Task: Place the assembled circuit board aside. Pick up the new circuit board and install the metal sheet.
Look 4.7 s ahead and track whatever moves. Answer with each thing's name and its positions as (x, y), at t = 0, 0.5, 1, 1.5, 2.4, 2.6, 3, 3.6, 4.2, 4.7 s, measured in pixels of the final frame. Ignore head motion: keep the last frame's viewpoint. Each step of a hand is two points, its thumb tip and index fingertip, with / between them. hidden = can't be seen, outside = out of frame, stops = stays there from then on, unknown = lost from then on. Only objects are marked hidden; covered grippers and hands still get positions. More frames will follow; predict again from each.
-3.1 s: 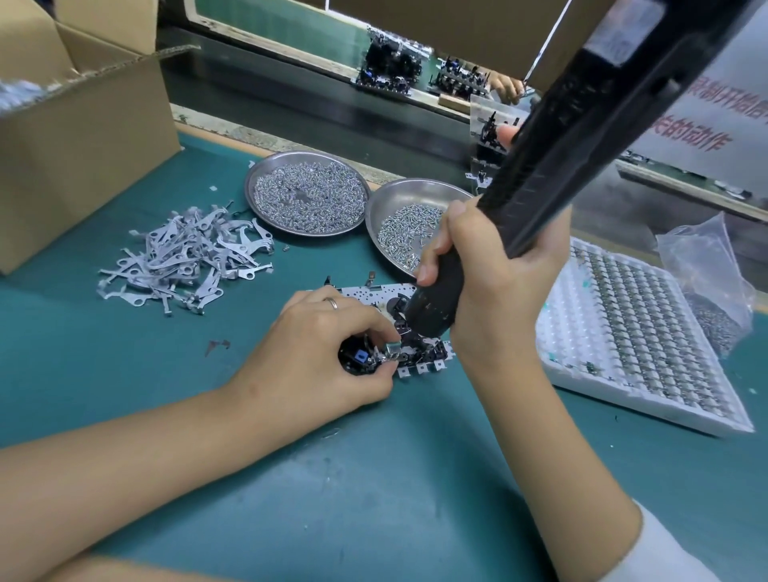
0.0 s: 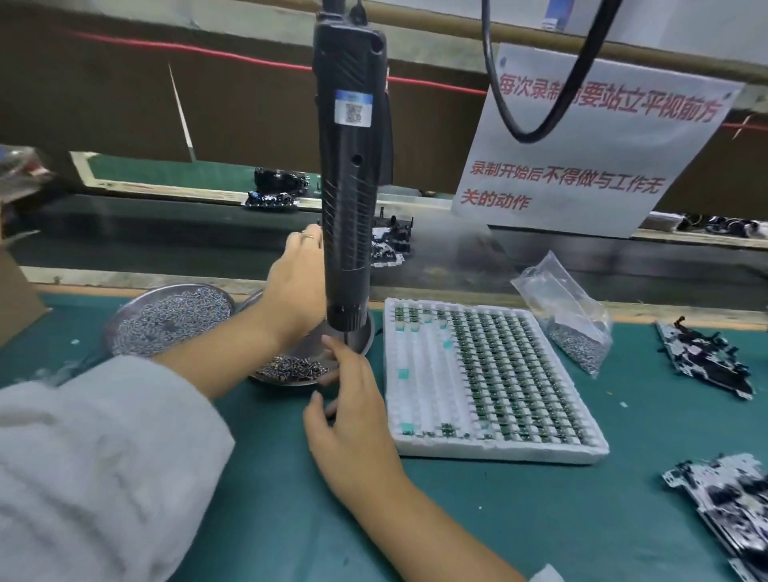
black and silver circuit board: hidden (244, 401) (216, 452) (218, 444) (215, 448) (209, 447) (216, 447) (213, 451) (220, 450) (219, 448)
thin silver metal sheet lever: hidden hidden hidden (110, 386) (223, 430) (238, 433) (245, 435) (243, 437) (236, 451) (226, 456)
left hand: (309, 268)/(315, 250) (155, 468)/(177, 416) (126, 431)/(129, 416) (94, 386)/(102, 396) (226, 438)/(227, 399) (194, 423)/(200, 402) (191, 438)/(202, 426) (218, 430)/(228, 417) (214, 443)/(216, 434) (216, 453)/(217, 436)
right hand: (314, 393)/(317, 331) (309, 390)/(307, 347) (231, 491)/(235, 437) (234, 488)/(237, 428) (245, 425)/(233, 410) (255, 416)/(252, 407) (268, 410)/(259, 404) (264, 407)/(266, 404) (254, 435)/(244, 424) (246, 451)/(228, 439)

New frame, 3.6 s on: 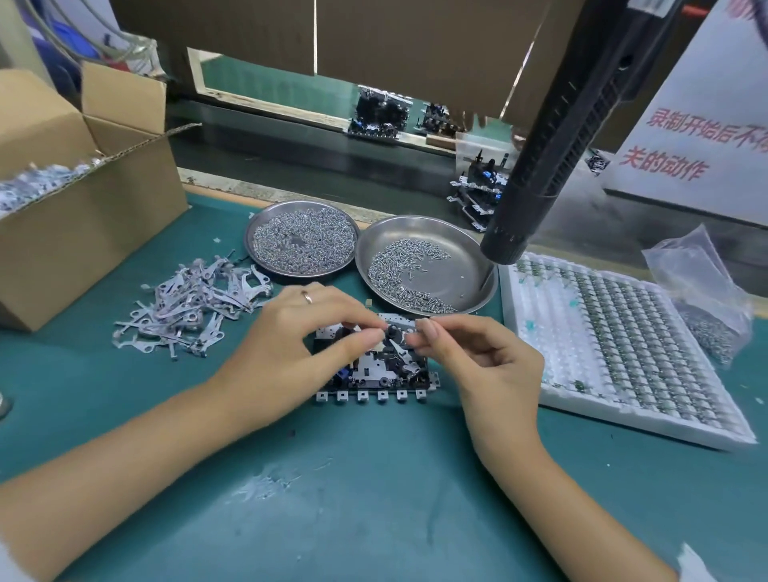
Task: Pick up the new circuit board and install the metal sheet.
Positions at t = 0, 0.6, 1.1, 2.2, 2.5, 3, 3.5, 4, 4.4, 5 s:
thin silver metal sheet lever: (401, 352) (386, 364) (378, 366) (377, 371) (390, 366) (403, 356) stops
left hand: (389, 340)/(389, 331) (371, 352)/(376, 344) (370, 362)/(377, 346) (370, 370)/(379, 339) (376, 370)/(382, 332) (375, 344)/(378, 321) (307, 244)/(308, 245) (307, 239)/(307, 244) (304, 244)/(308, 237) (308, 253)/(308, 249)
right hand: (423, 328)/(424, 326) (396, 353)/(392, 341) (393, 366)/(374, 352) (391, 370)/(389, 373) (402, 349)/(397, 357) (429, 326)/(416, 335) (423, 330)/(416, 344) stops

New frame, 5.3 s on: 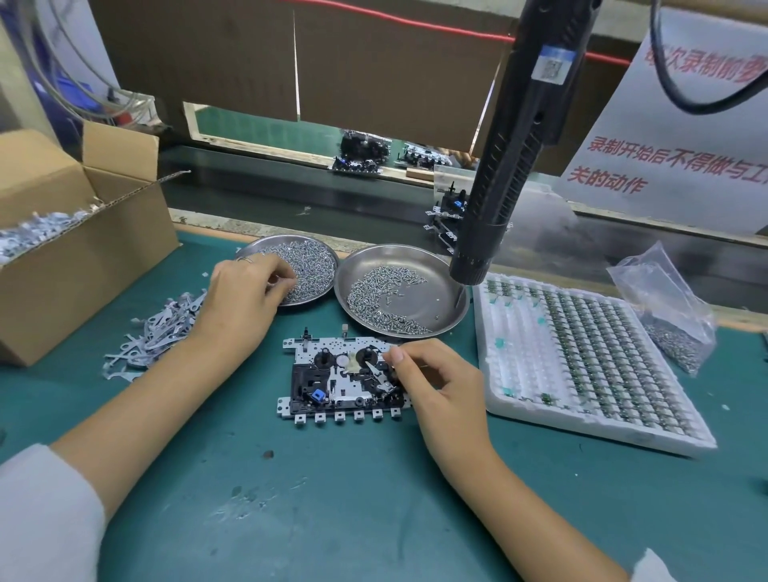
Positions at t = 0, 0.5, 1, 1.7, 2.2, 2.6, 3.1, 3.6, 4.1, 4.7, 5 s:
small green and silver component: hidden hidden hidden hidden hidden hidden (502, 291) (505, 328) (388, 317) (384, 322) (385, 325)
left hand: (291, 277)/(290, 274) (308, 272)/(312, 271) (366, 309)/(358, 302) (380, 315)/(369, 285) (393, 320)/(384, 287) (368, 312)/(373, 297) (367, 312)/(367, 296) (372, 315)/(377, 296) (377, 319)/(380, 300) (383, 326)/(385, 313) (394, 325)/(393, 313)
right hand: (390, 352)/(382, 364) (389, 316)/(385, 282) (386, 317)/(377, 315) (379, 312)/(376, 293) (378, 327)/(373, 297) (495, 319)/(485, 311) (520, 292)/(500, 294) (505, 326)/(501, 324) (387, 331)/(389, 305) (388, 334)/(385, 319) (388, 334)/(386, 316)

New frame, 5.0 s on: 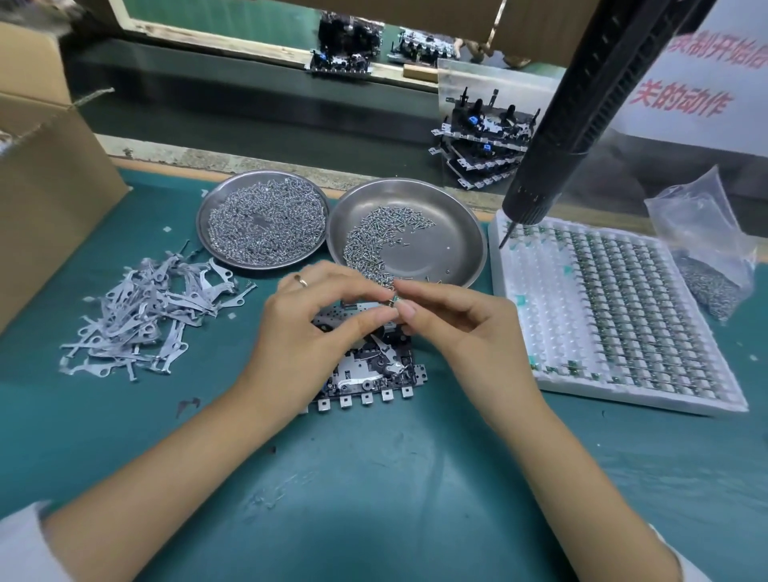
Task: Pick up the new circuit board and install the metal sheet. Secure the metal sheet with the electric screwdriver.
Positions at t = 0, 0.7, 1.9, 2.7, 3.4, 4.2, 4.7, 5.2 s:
black electric screwdriver: (596, 78) (596, 78) (596, 78) (539, 90) (498, 170) (508, 175) (513, 178) outside
black and silver circuit board: (364, 358) (364, 358) (347, 356) (348, 356) (337, 359) (339, 359) (340, 362) (344, 363)
small green and silver component: (394, 301) (361, 354) (353, 369) (355, 377) (349, 378) (355, 376) stops
left hand: (406, 304)/(403, 287) (360, 340)/(364, 309) (357, 387)/(365, 350) (356, 389)/(362, 363) (353, 387)/(356, 362) (353, 388)/(358, 362) (352, 388)/(358, 363) (357, 384)/(361, 355)
right hand: (397, 308)/(394, 288) (367, 370)/(359, 360) (370, 375)/(351, 368) (416, 160)/(471, 126) (373, 257)/(410, 231) unknown

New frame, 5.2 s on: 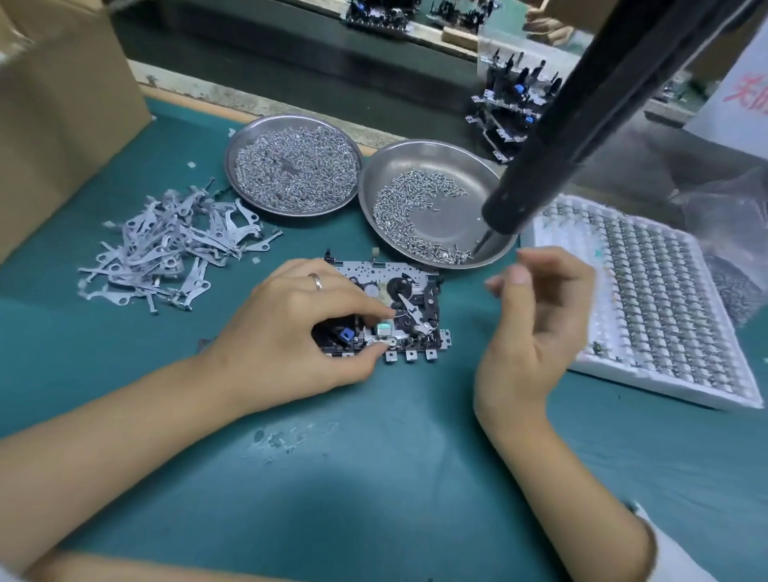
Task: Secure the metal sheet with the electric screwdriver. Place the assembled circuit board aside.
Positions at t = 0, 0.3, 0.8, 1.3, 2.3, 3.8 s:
black and silver circuit board: (384, 312) (385, 309) (474, 441) outside outside hidden
black and silver circuit board: (518, 94) (518, 94) (518, 94) (518, 94) (495, 97) (357, 327)
left hand: (387, 339)/(391, 312) (327, 227)/(348, 229) (350, 258)/(362, 252) (345, 257)/(355, 250) (520, 111)/(528, 73) (342, 384)/(329, 336)
right hand: (513, 271)/(526, 254) (318, 337)/(318, 297) (385, 480)/(402, 456) outside (451, 257)/(460, 261) (366, 382)/(372, 308)

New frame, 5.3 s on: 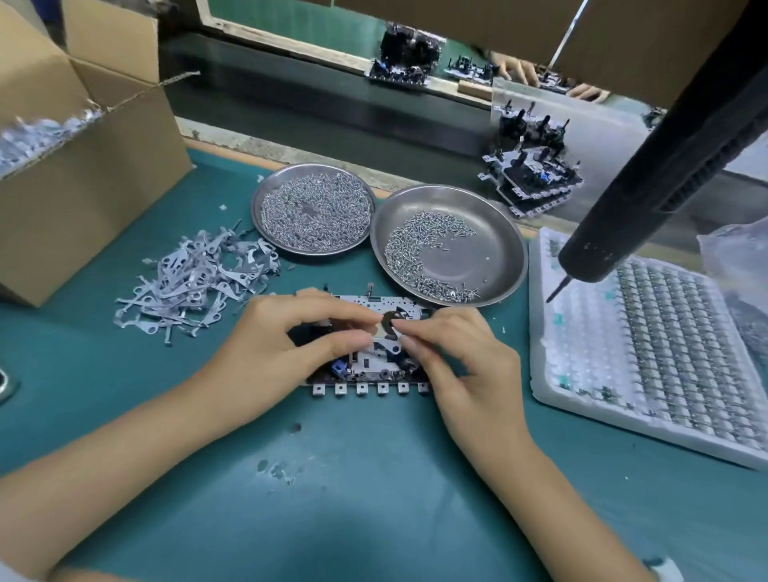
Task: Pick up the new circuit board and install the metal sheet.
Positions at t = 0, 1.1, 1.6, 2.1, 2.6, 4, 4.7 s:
thin silver metal sheet lever: (386, 343) (373, 362) (373, 363) (402, 345) stops
left hand: (371, 344)/(384, 319) (364, 366)/(372, 334) (362, 364)/(375, 328) (376, 360)/(384, 322) (320, 220)/(323, 215) (319, 217)/(317, 207) (344, 226)/(342, 227)
right hand: (407, 336)/(394, 320) (388, 364)/(388, 353) (394, 357)/(389, 354) (427, 328)/(411, 332) (428, 328)/(413, 331) (425, 329)/(411, 337) (422, 330)/(410, 339)

